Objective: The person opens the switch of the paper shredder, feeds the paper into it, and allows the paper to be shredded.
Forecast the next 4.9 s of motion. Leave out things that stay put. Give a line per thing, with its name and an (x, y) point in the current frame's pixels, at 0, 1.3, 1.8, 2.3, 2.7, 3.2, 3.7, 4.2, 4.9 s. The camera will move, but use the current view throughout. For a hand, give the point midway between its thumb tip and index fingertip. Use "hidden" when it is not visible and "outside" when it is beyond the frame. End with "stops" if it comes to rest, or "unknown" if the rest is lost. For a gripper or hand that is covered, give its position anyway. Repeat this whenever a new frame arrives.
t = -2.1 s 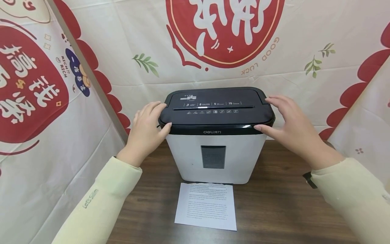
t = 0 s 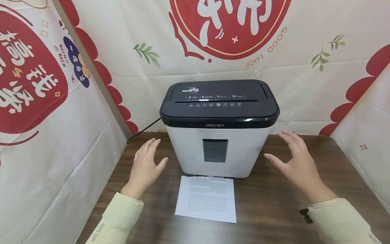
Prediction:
left hand: (169, 150) (174, 168) (177, 174) (179, 177) (181, 180) (183, 183) (185, 184) (186, 185) (188, 187)
right hand: (278, 144) (274, 162) (271, 170) (266, 175) (259, 179) (251, 184) (245, 187) (241, 189) (239, 188)

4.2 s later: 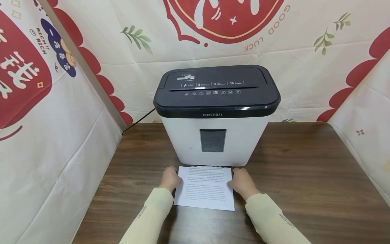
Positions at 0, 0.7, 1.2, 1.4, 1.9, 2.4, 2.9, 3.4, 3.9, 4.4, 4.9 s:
printed white paper sheet: (205, 187) (205, 187) (206, 187) (206, 187) (208, 189) (209, 189) (209, 189) (210, 189) (210, 186) (212, 184) (213, 181)
right hand: (239, 179) (237, 178) (238, 178) (239, 178) (240, 179) (241, 181) (241, 182) (241, 182) (242, 179) (245, 177) (248, 174)

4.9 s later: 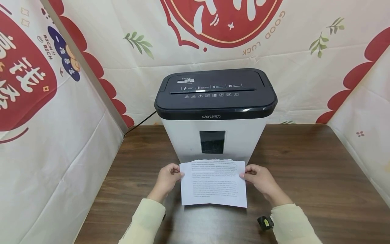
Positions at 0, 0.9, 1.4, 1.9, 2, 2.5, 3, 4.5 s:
printed white paper sheet: (213, 182) (213, 178) (213, 177) (214, 173) (214, 172) (214, 165) (213, 159) (215, 130)
left hand: (189, 173) (186, 168) (184, 166) (183, 162) (183, 161) (182, 154) (180, 148) (173, 120)
right hand: (247, 175) (250, 171) (251, 168) (254, 165) (255, 163) (256, 156) (257, 151) (265, 122)

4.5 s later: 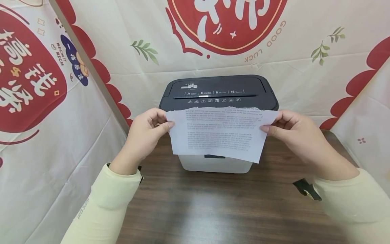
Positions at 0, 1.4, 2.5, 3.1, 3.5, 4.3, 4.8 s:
printed white paper sheet: (218, 134) (221, 93) (222, 74) (219, 70) (217, 70) (216, 75) (217, 77)
left hand: (177, 124) (177, 89) (180, 69) (181, 68) (179, 67) (178, 73) (180, 77)
right hand: (266, 127) (274, 85) (270, 64) (266, 61) (262, 57) (262, 64) (263, 68)

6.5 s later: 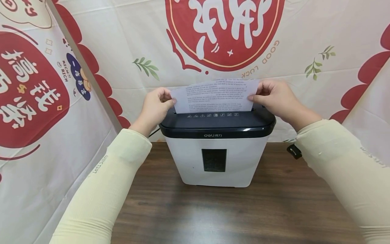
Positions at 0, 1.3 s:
printed white paper sheet: (213, 98) (214, 106)
left hand: (181, 101) (184, 109)
right hand: (254, 96) (253, 106)

